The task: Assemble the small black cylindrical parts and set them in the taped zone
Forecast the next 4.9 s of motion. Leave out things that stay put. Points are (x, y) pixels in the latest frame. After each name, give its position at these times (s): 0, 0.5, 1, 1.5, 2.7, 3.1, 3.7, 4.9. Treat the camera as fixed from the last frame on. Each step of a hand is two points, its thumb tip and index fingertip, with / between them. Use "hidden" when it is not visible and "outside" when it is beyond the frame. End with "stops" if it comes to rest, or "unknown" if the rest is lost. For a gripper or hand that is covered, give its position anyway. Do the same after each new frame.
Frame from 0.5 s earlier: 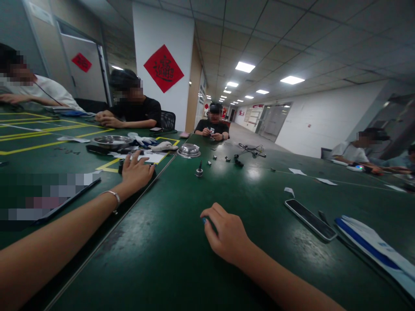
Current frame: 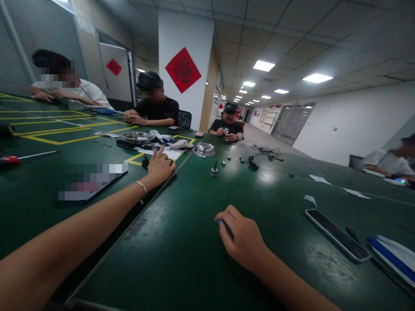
small black cylindrical part: hidden (152, 164) (152, 164) hidden (158, 158) (155, 154) (154, 156) (221, 210)
small black screwdriver: (228, 230) (226, 232) (225, 234) (225, 233) (222, 239) hidden hidden (231, 219)
left hand: (175, 163)/(171, 166) (175, 164)/(173, 167) (174, 166)/(165, 157) (168, 164)/(172, 158) (161, 160)/(158, 157) (158, 158)/(158, 150) (157, 155)/(154, 153) (228, 225)/(227, 208)
right hand: (221, 224)/(215, 222) (220, 228)/(213, 226) (218, 230)/(212, 229) (219, 231)/(212, 228) (217, 237)/(211, 234) (218, 239)/(211, 234) (218, 239)/(212, 234) (225, 218)/(223, 204)

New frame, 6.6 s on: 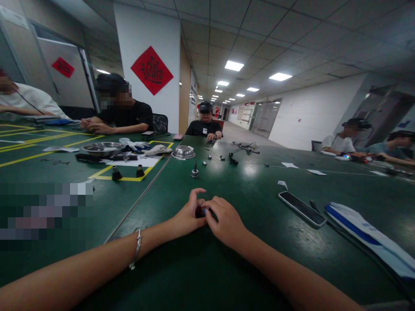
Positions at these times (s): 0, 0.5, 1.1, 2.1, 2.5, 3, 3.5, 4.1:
left hand: (211, 220)/(207, 194) (212, 224)/(210, 196) (212, 226)/(211, 197) (213, 228)/(212, 198) (213, 226)/(213, 198) (208, 225)/(212, 200) (209, 227)/(212, 203) (208, 229)/(211, 207)
right hand: (207, 212)/(202, 210) (206, 215)/(200, 212) (209, 220)/(205, 217) (207, 215)/(203, 213) (207, 214)/(202, 211) (206, 220)/(196, 216) (206, 225)/(192, 219) (207, 226)/(193, 219)

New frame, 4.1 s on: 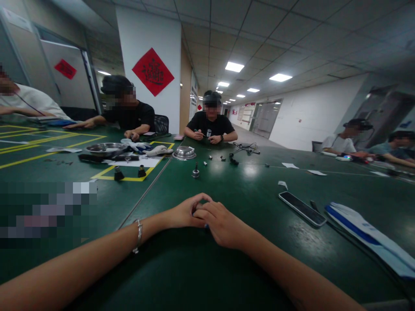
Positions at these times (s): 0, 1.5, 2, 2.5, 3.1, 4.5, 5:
small black cylindrical part: (196, 210) (169, 202) (139, 179) stops
small black cylindrical part: (119, 175) (119, 175) hidden hidden (125, 174) (201, 210) (199, 213)
left hand: (208, 227)/(212, 206) (165, 211)/(174, 201) (135, 177)/(133, 170) (123, 173)/(116, 165) (133, 174)/(129, 172) (202, 216)/(200, 211) (209, 222)/(206, 210)
right hand: (208, 225)/(194, 218) (208, 210)/(205, 202) (205, 217)/(201, 210) (204, 220)/(199, 216) (204, 225)/(197, 223) (204, 220)/(199, 209) (208, 215)/(203, 214)

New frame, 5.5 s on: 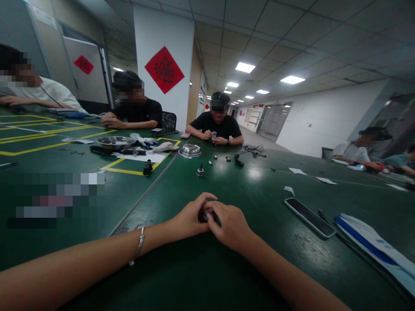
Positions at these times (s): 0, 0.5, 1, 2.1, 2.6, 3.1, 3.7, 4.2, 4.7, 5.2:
small black cylindrical part: (204, 215) (204, 216) (203, 216) (154, 205) (138, 184) (125, 169) stops
left hand: (214, 226)/(217, 201) (217, 229)/(219, 205) (215, 229)/(219, 207) (150, 214)/(162, 202) unknown
right hand: (210, 216)/(205, 213) (213, 219)/(206, 212) (210, 218)/(206, 211) (208, 219)/(203, 211) (205, 224)/(200, 219) (204, 226)/(199, 222) (204, 228)/(199, 225) (203, 231)/(199, 230) stops

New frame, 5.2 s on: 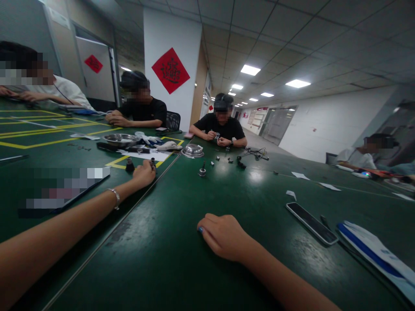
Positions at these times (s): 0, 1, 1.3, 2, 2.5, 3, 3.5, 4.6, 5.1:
small black cylindrical part: hidden (169, 177) (167, 171) (178, 180) (189, 197) (203, 217) (207, 210) (203, 214) (203, 215)
small black screwdriver: hidden hidden hidden hidden (210, 227) (213, 221) (216, 213) (215, 220) (215, 219)
right hand: (203, 232)/(199, 231) (203, 234)/(199, 231) (203, 235)/(199, 232) (203, 235)/(198, 231) (204, 226)/(200, 219) (209, 219)/(207, 217) (213, 210)/(209, 211) (211, 218)/(205, 214) (210, 218)/(205, 210)

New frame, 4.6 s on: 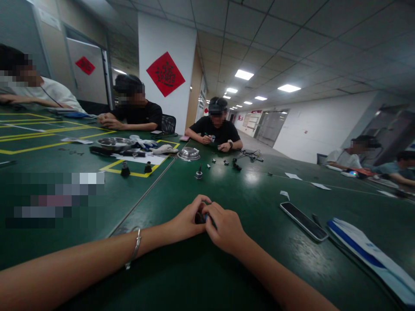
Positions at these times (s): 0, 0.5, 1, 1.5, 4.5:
small black cylindrical part: (200, 216) (201, 216) (201, 216) (209, 216) (206, 221)
small black screwdriver: (212, 221) (212, 221) (214, 220) (219, 208) hidden
left hand: (211, 227)/(212, 205) (210, 225)/(212, 207) (211, 226)/(213, 211) (212, 227)/(215, 209) (210, 232)/(210, 225)
right hand: (208, 220)/(203, 216) (208, 219)/(203, 212) (209, 218)/(204, 210) (214, 209)/(213, 198) (222, 190)/(204, 155)

